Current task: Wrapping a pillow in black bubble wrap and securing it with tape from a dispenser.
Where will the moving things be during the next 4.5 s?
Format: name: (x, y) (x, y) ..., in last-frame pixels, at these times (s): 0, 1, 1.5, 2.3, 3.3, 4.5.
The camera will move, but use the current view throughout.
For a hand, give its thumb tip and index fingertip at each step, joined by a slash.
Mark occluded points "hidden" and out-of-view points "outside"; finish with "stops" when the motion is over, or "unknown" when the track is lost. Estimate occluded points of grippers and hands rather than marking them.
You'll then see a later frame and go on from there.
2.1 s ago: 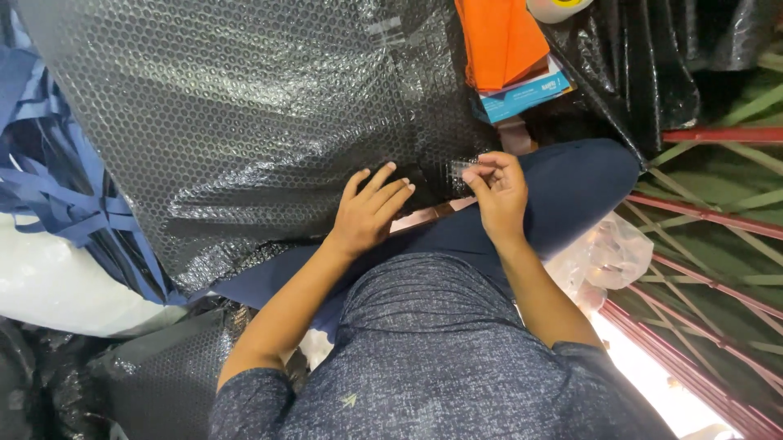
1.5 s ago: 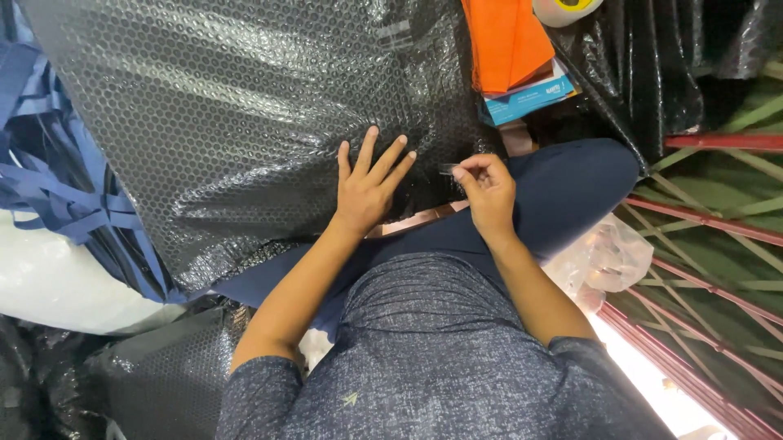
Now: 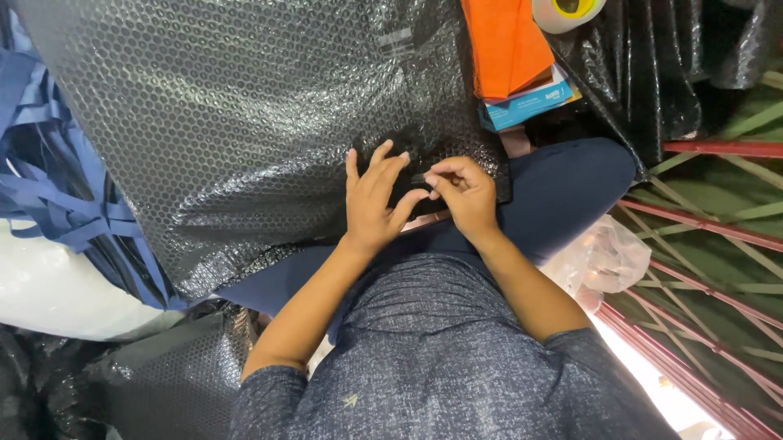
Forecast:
pillow in black bubble wrap: (267, 101) (268, 100) (269, 100) (270, 99) (262, 86) (273, 83)
tape dispenser with clear tape roll: (568, 10) (568, 10) (568, 10) (568, 10) (568, 10) outside
piece of clear tape: (422, 178) (419, 166) (417, 162) (418, 159) (434, 150) (433, 142)
left hand: (425, 188)/(408, 157) (413, 164)/(412, 134) (415, 164)/(413, 136) (416, 164)/(414, 135) (425, 153)/(413, 126) (385, 167)/(386, 145)
right hand: (428, 176)/(433, 169) (429, 163)/(437, 157) (420, 158)/(434, 154) (426, 157)/(453, 156) (452, 146)/(474, 155) outside

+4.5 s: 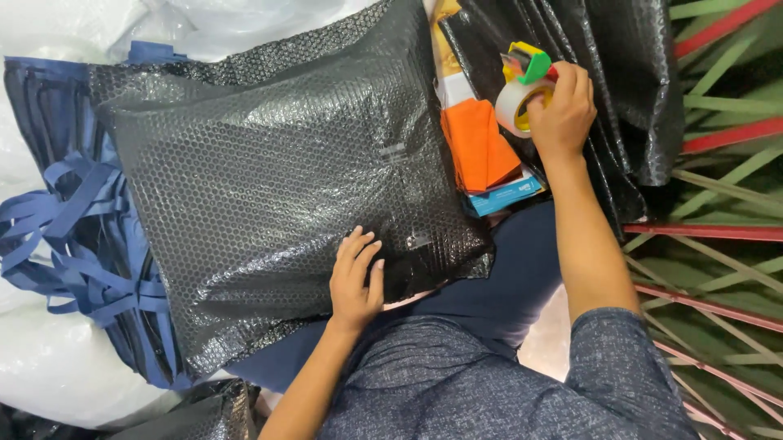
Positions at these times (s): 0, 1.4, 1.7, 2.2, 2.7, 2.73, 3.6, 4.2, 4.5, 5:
tape dispenser with clear tape roll: (526, 100) (331, 280) (335, 279) (324, 287) (317, 288) (317, 287) (311, 279) (310, 290) stops
left hand: (380, 262)/(379, 245) (348, 250)/(339, 221) (345, 247)/(344, 222) (354, 257)/(342, 225) (348, 254)/(346, 224) (347, 253)/(347, 224) (336, 239)/(339, 221) (333, 255)/(344, 236) (332, 251)/(341, 234) (344, 249)/(346, 231)
right hand: (543, 98)/(551, 70) (353, 235)/(363, 234) (355, 223)/(365, 221) (359, 226)/(366, 225) (361, 219)/(368, 222) (361, 219)/(368, 222) (358, 205)/(367, 209) (359, 230)/(357, 233) (359, 234)/(360, 232) (354, 226)/(365, 231)

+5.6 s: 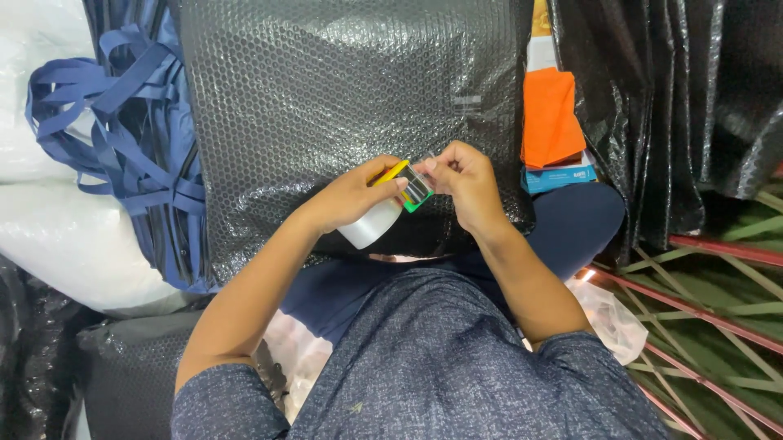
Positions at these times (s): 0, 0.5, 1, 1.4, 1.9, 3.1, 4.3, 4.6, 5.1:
tape dispenser with clear tape roll: (377, 211) (379, 211) (383, 211) (395, 205) (401, 204) (549, 133) (617, 90) stops
piece of clear tape: hidden hidden hidden (424, 167) (437, 161) (563, 167) (537, 110) (474, 163) (471, 218)
left hand: (409, 185)/(412, 173) (407, 189)/(415, 175) (409, 191)/(414, 175) (412, 196)/(416, 171) (409, 204)/(416, 173) (472, 109)/(471, 67) (482, 130)/(481, 94) (481, 174)/(480, 155) (462, 210)/(462, 211)
right hand: (426, 160)/(434, 168) (426, 163)/(431, 166) (422, 170)/(429, 175) (427, 173)/(435, 178) (443, 160)/(446, 165) (558, 168)/(564, 172) (541, 119)/(540, 124) (473, 157)/(478, 153) (486, 246)/(447, 154)

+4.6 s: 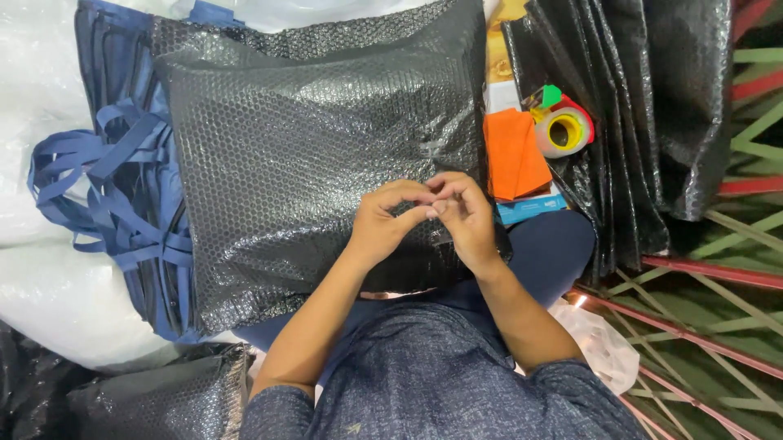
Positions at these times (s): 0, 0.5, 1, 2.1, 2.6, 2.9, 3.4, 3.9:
pillow in black bubble wrap: (325, 169) (325, 169) (325, 169) (313, 173) stops
piece of clear tape: (433, 205) (432, 257) (418, 254) (457, 75) (425, 70) (417, 73) (415, 73) (419, 62)
left hand: (440, 215)/(437, 198) (423, 251)/(423, 250) (414, 250)/(417, 252) (407, 107)/(411, 79) (405, 99)/(404, 73) (402, 100)/(400, 64) (400, 97)/(397, 59) (413, 62)/(413, 77)
right hand: (431, 200)/(436, 196) (450, 281)/(408, 199) (424, 238)/(421, 244) (467, 78)/(472, 76) (435, 69)/(441, 69) (425, 72)/(430, 73) (422, 71)/(429, 74) (427, 59)/(431, 61)

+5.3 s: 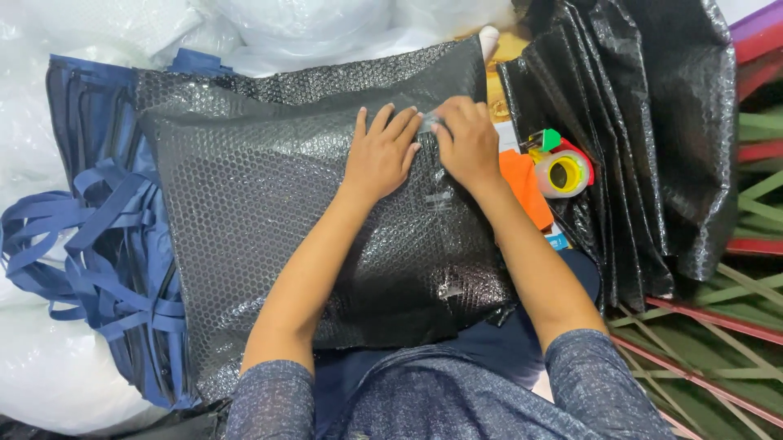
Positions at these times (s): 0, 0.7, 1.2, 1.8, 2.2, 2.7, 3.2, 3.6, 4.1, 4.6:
pillow in black bubble wrap: (323, 222) (323, 220) (332, 253) (333, 238) (331, 243) (334, 243) (330, 247) (340, 252) (339, 251) (336, 248)
left hand: (416, 142)/(418, 117) (411, 202)/(411, 161) (394, 284)/(398, 256) (448, 360)/(453, 324) (444, 335)/(451, 321) (427, 324)/(436, 313) (426, 327)/(427, 309) (429, 337)/(433, 319) (439, 354)/(430, 320) (434, 334)/(432, 313)
right hand: (437, 126)/(438, 117) (500, 181)/(509, 163) (485, 304)/(509, 283) (528, 323)/(515, 304) (507, 314)/(507, 305) (495, 309)/(503, 293) (474, 311)/(478, 305) (464, 325)/(460, 325) (460, 317)/(460, 319) (457, 313)/(451, 307)

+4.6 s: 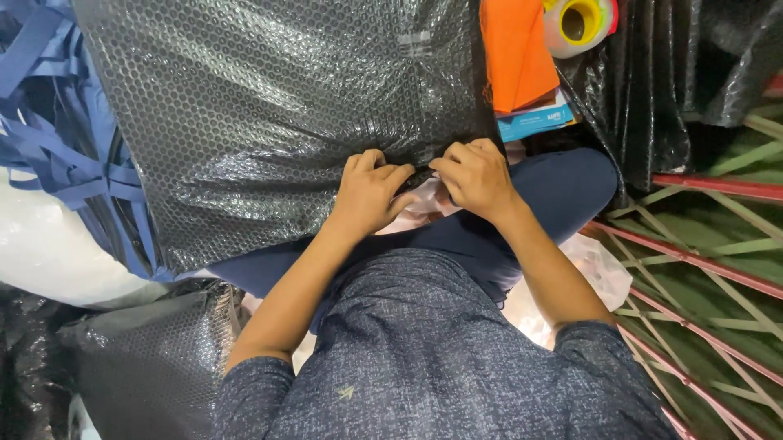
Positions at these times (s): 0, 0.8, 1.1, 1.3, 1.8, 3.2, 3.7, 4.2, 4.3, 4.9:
pillow in black bubble wrap: (289, 86) (293, 89) (291, 90) (283, 84) (277, 71) (286, 68) stops
tape dispenser with clear tape roll: (579, 22) (579, 22) (579, 22) (579, 22) (579, 22) (407, 108) (364, 138) (359, 145) stops
left hand: (412, 194)/(410, 171) (405, 181)/(405, 175) (403, 176)/(399, 169) (397, 164)/(395, 157) (403, 189)/(400, 175) (386, 81)/(399, 55) (363, 115)/(359, 90) stops
right hand: (437, 167)/(432, 162) (441, 173)/(446, 166) (449, 166)/(451, 160) (444, 151)/(453, 143) (478, 135)/(496, 117) (409, 102)/(426, 76) (368, 102)/(374, 78) (373, 87)/(382, 87) (375, 84)/(384, 84) (381, 66)/(388, 70)

